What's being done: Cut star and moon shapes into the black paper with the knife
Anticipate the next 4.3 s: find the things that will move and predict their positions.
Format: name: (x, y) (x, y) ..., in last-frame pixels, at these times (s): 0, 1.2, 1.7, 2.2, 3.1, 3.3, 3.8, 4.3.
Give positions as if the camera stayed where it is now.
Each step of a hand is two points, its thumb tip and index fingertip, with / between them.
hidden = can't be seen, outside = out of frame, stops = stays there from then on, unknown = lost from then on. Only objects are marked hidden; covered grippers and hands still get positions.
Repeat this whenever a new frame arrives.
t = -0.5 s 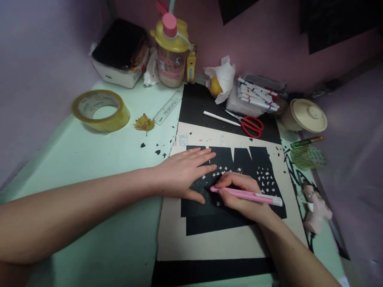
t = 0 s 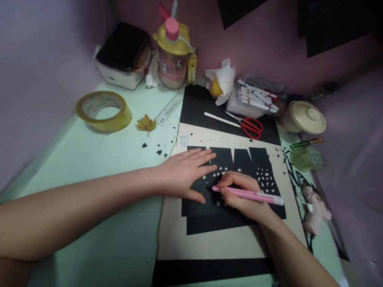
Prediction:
pink craft knife: (248, 195) (260, 194) (255, 216) (248, 215) (243, 213) (243, 213) (241, 216) (228, 226)
black paper with cut-out shapes: (233, 188) (232, 189) (234, 190) (228, 186) (226, 174) stops
left hand: (205, 204)/(215, 168) (206, 204)/(216, 168) (211, 208)/(216, 170) (206, 214)/(211, 171) (211, 204)/(212, 160) (211, 204)/(212, 160) (209, 203)/(212, 160) (205, 177)/(212, 160)
right hand: (221, 189)/(221, 194) (231, 183)/(230, 186) (227, 197)/(225, 192) (223, 200)/(219, 196) (222, 194)/(217, 189) (221, 193)/(217, 188) (220, 194)/(216, 189) (214, 200)/(210, 196)

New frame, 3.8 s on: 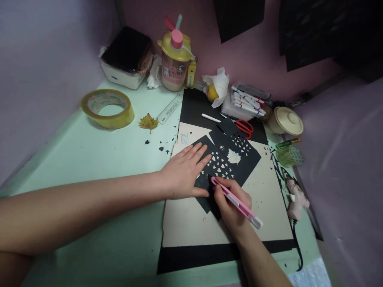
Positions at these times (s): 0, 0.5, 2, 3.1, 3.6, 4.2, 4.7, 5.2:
pink craft knife: (237, 203) (226, 212) (219, 219) (244, 194) (221, 196) (247, 180) (284, 196) (242, 192)
black paper with cut-out shapes: (223, 168) (224, 168) hidden (224, 168) (223, 165) (223, 168) (228, 180) (234, 177)
left hand: (208, 195)/(210, 157) (204, 171)/(210, 156) unknown
right hand: (218, 185)/(215, 181) (213, 191)/(209, 187) (210, 192)/(207, 196) (226, 177)/(226, 169) (214, 181)/(215, 177) (240, 166)/(248, 162) (278, 179)/(285, 175) (237, 183)/(240, 173)

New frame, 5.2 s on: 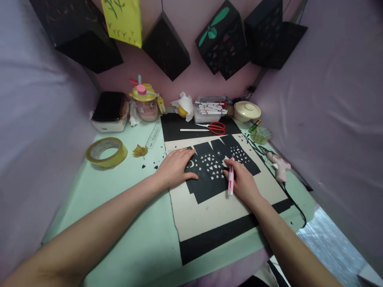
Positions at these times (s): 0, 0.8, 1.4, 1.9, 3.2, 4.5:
pink craft knife: (231, 177) (233, 175) (247, 166) (213, 153) (217, 163) (215, 167)
left hand: (200, 177)/(196, 151) (202, 182)/(186, 151) (202, 181)/(189, 151) (198, 183)/(191, 151) (199, 182)/(192, 152) unknown
right hand: (225, 171)/(225, 163) (229, 170)/(227, 162) (229, 159)/(222, 160) (197, 157)/(198, 158) (201, 163)/(201, 165) (200, 165)/(199, 167)

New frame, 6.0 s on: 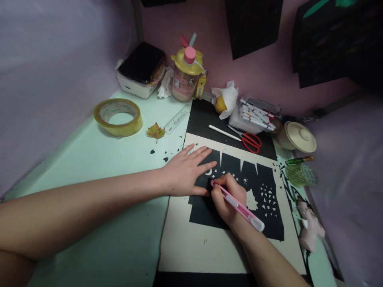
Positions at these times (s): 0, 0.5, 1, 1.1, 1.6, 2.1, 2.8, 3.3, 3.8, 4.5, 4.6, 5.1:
pink craft knife: (237, 206) (237, 204) (235, 207) (235, 207) (233, 208) (237, 206) (238, 203) (238, 204) (238, 203) (245, 199) (249, 194) (253, 180)
right hand: (216, 186)/(215, 188) (217, 184)/(215, 186) (215, 185)/(214, 185) (214, 185)/(213, 185) (215, 185)/(213, 188) (216, 185)/(215, 189) (217, 183)/(216, 187) (217, 185)/(216, 188) (217, 184)/(215, 187) (220, 181)/(220, 182) (223, 177)/(225, 176) (225, 177)/(225, 177)

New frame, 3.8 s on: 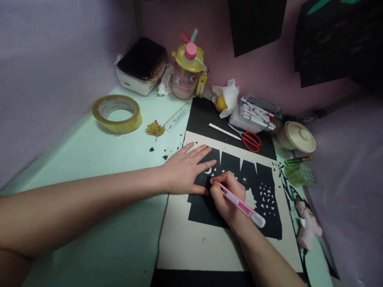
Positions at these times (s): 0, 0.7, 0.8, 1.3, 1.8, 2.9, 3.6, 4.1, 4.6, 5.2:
pink craft knife: (237, 202) (245, 198) (249, 193) (252, 179) (242, 182) (241, 182) (246, 177) (246, 189) (242, 187) (240, 190)
right hand: (216, 183)/(215, 186) (219, 179)/(219, 180) (223, 175)/(225, 175) (224, 175)/(224, 175) (217, 181)/(218, 181) (216, 180)/(216, 180) (220, 174)/(223, 177) (219, 177)/(223, 182) (218, 177)/(220, 183) (216, 178)/(219, 184)

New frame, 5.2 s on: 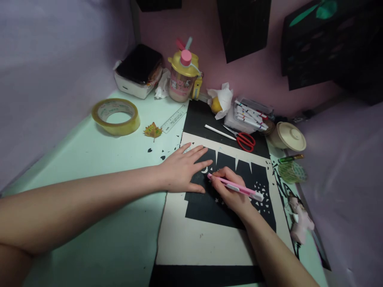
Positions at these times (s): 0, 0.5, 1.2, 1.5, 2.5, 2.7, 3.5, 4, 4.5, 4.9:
pink craft knife: (235, 187) (236, 189) (235, 197) (238, 192) stops

